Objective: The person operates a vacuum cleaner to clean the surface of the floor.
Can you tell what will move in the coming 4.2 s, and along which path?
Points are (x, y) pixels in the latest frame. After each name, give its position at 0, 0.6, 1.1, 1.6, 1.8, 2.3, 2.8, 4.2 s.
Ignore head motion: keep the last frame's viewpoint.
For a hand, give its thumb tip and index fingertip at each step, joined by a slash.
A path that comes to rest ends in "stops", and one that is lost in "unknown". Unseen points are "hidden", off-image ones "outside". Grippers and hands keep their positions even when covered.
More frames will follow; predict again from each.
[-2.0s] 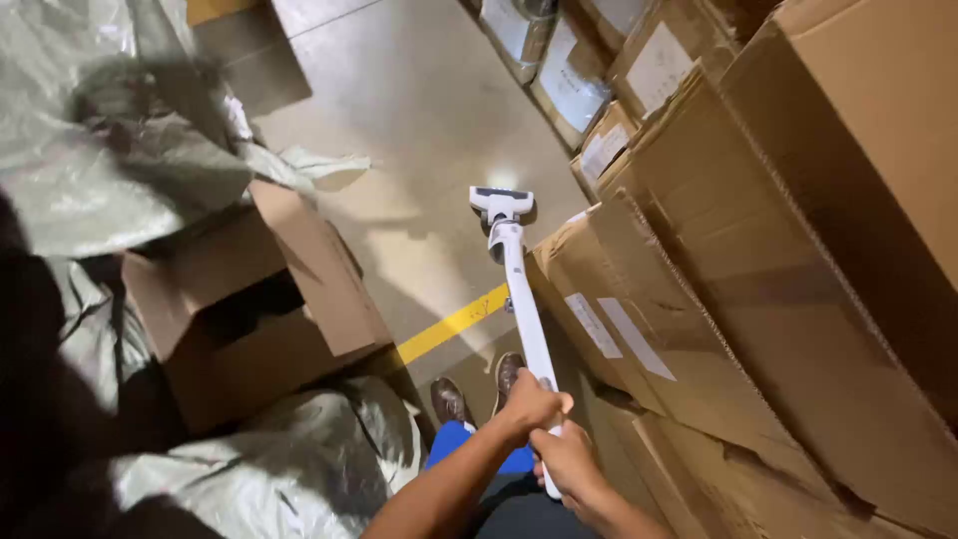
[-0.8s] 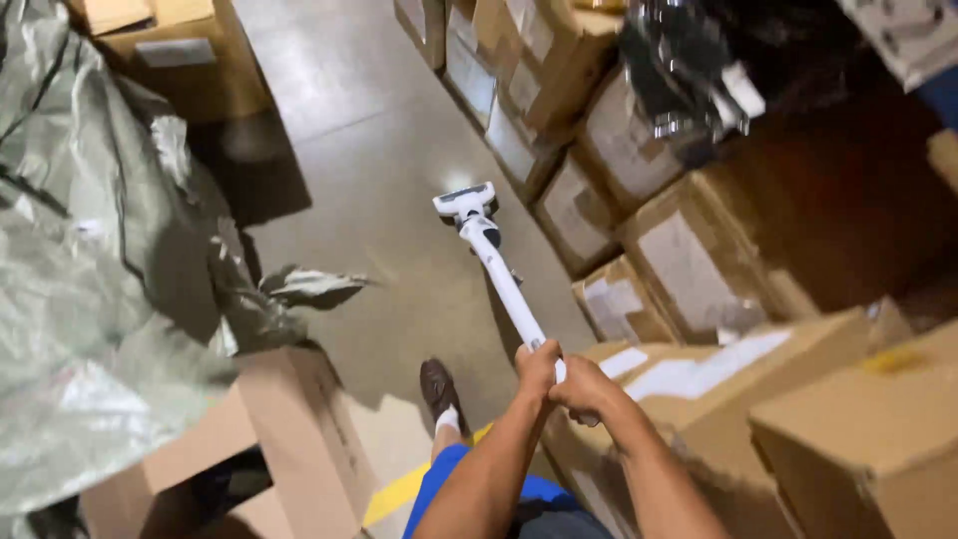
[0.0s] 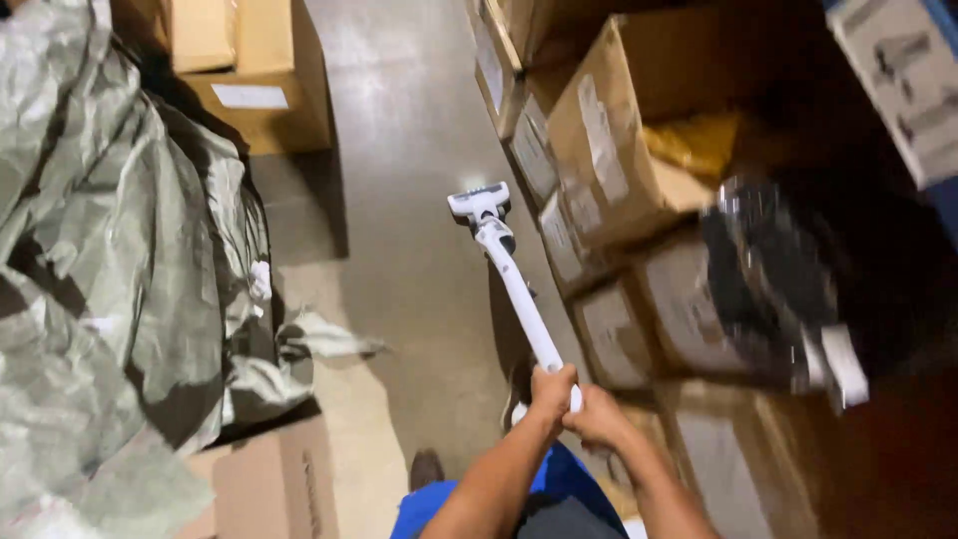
white stick vacuum cleaner: (512, 279) (517, 155) (475, 56) outside outside outside outside outside
left hand: (571, 374)/(565, 377) (567, 239)/(550, 242) (523, 127)/(507, 137) (502, 40)/(496, 47) (494, 10)/(488, 18) outside outside outside
right hand: (570, 421)/(567, 411) (566, 263)/(562, 260) (508, 145)/(513, 144) (490, 54)/(488, 56) (483, 17)/(481, 19) outside outside outside

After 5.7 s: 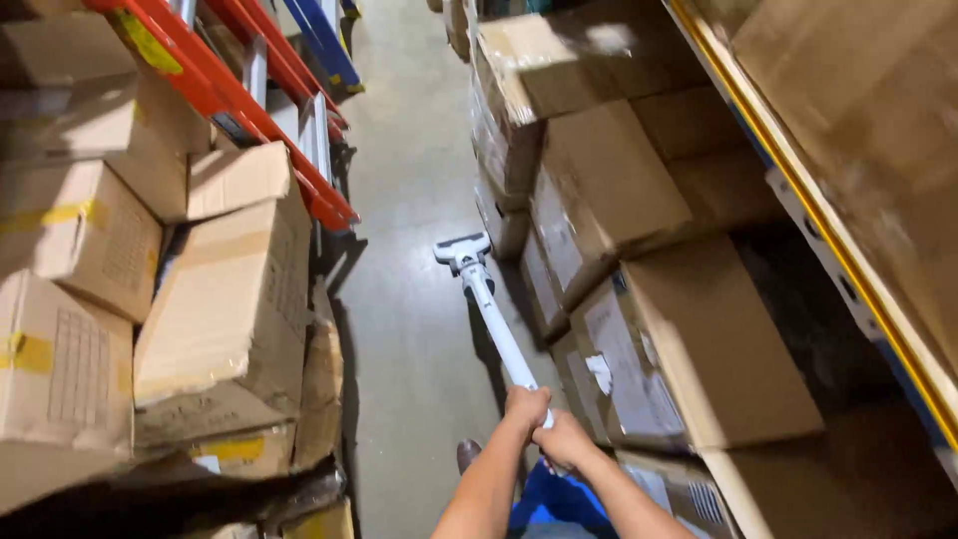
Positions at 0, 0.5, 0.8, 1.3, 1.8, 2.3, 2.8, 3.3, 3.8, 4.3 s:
white stick vacuum cleaner: (491, 316) (468, 225) (452, 176) (424, 96) (418, 51) outside outside outside outside outside
left hand: (545, 392)/(529, 394) (518, 297)/(501, 303) (486, 255)/(468, 258) (461, 160)/(450, 170) (454, 107)/(443, 120) (450, 39)/(448, 52) outside outside outside outside
right hand: (538, 432)/(538, 430) (505, 321)/(504, 320) (466, 257)/(464, 258) (432, 159)/(439, 162) (429, 105)/(433, 107) (432, 34)/(437, 37) outside outside outside outside

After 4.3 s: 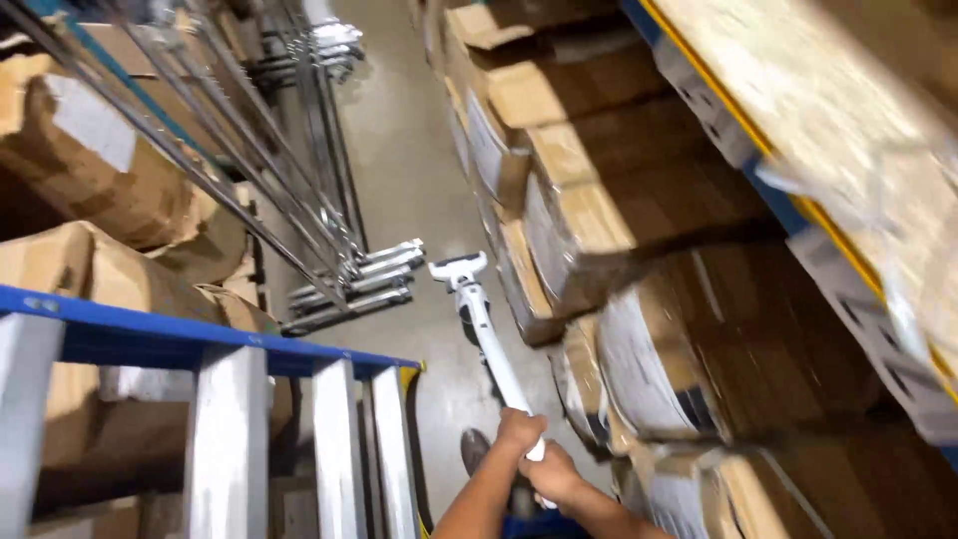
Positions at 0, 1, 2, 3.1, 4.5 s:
white stick vacuum cleaner: (485, 335) (447, 163) (398, 42) outside outside
left hand: (542, 420)/(517, 418) (486, 232)/(484, 239) (432, 101)/(431, 110) outside/(402, 12) outside
right hand: (518, 458)/(526, 459) (458, 226)/(463, 234) (404, 82)/(403, 86) outside outside

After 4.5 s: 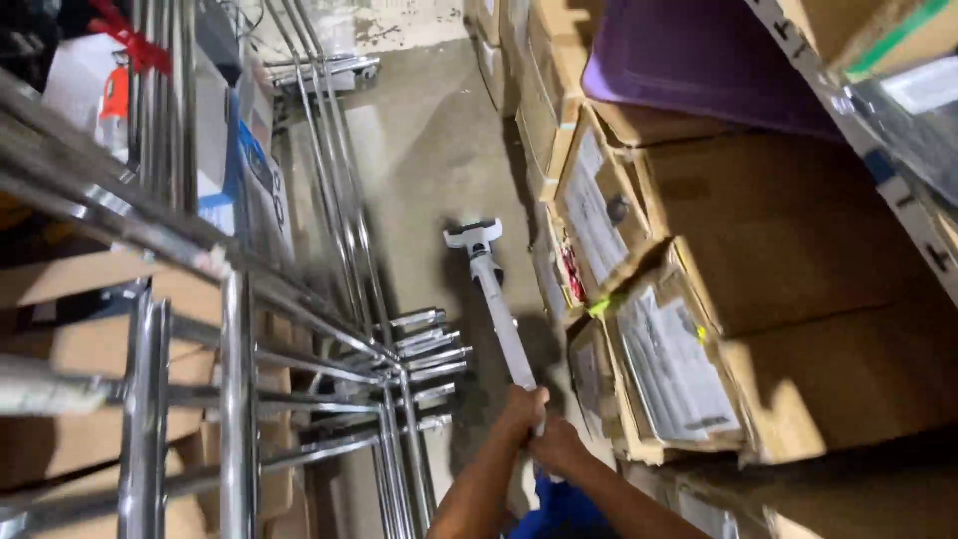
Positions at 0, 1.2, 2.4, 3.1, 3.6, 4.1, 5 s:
white stick vacuum cleaner: (497, 307) (441, 81) outside outside outside outside outside
left hand: (544, 396)/(538, 402) (468, 145)/(454, 155) (453, 8)/(448, 27) outside outside outside outside
right hand: (523, 444)/(527, 439) (446, 153)/(444, 154) (432, 5)/(448, 15) outside outside outside outside

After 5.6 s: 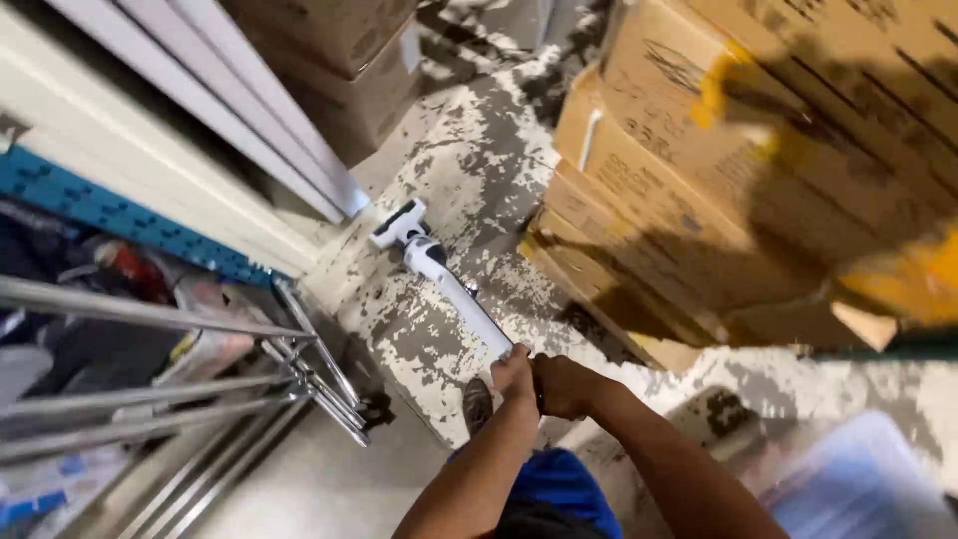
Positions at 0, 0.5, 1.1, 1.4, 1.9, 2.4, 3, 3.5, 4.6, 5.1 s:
white stick vacuum cleaner: (455, 292) (474, 287) (480, 299) (448, 330) (488, 351) (580, 385) (664, 513) (597, 520) outside outside
left hand: (530, 347)/(519, 359) (554, 316)/(554, 326) (568, 303)/(564, 316) (540, 325)/(540, 336) (577, 349)/(573, 350) (660, 371)/(655, 372) (729, 460)/(725, 445) (674, 451)/(666, 439) (453, 432)/(467, 428) (368, 498)/(385, 502)
right hand: (536, 405)/(539, 383) (593, 350)/(591, 346) (624, 349)/(602, 336) (596, 369)/(574, 351) (635, 382)/(610, 363) (737, 394)/(712, 390) (829, 495)/(792, 479) (745, 460)/(716, 449) (509, 427)/(493, 431) (417, 495)/(394, 487)

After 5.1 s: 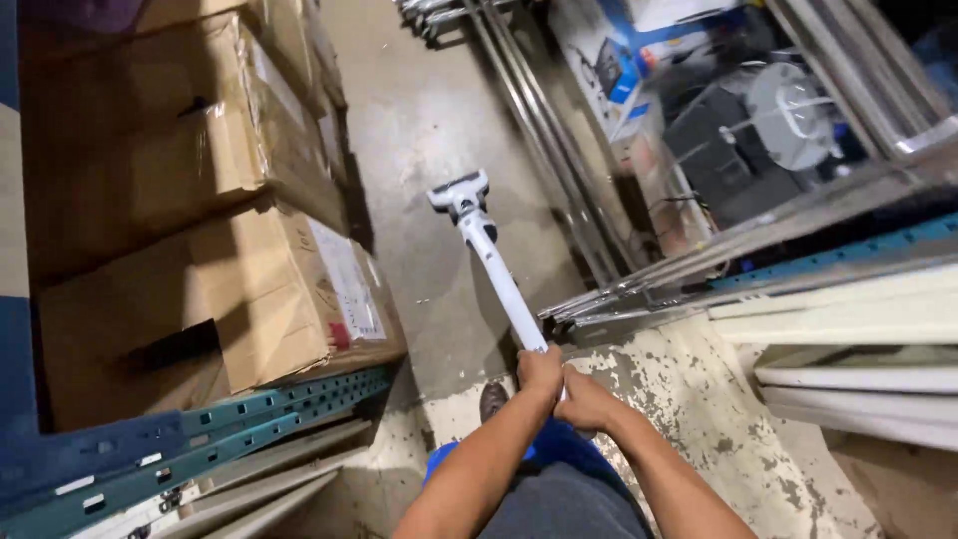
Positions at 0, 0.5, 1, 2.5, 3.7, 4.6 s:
white stick vacuum cleaner: (493, 265) (480, 185) (451, 128) outside outside outside
left hand: (551, 352)/(534, 357) (543, 260)/(530, 272) (500, 209)/(484, 221) (403, 7)/(390, 20) outside outside
right hand: (554, 413)/(563, 390) (544, 302)/(549, 292) (498, 223)/(503, 217) outside outside outside

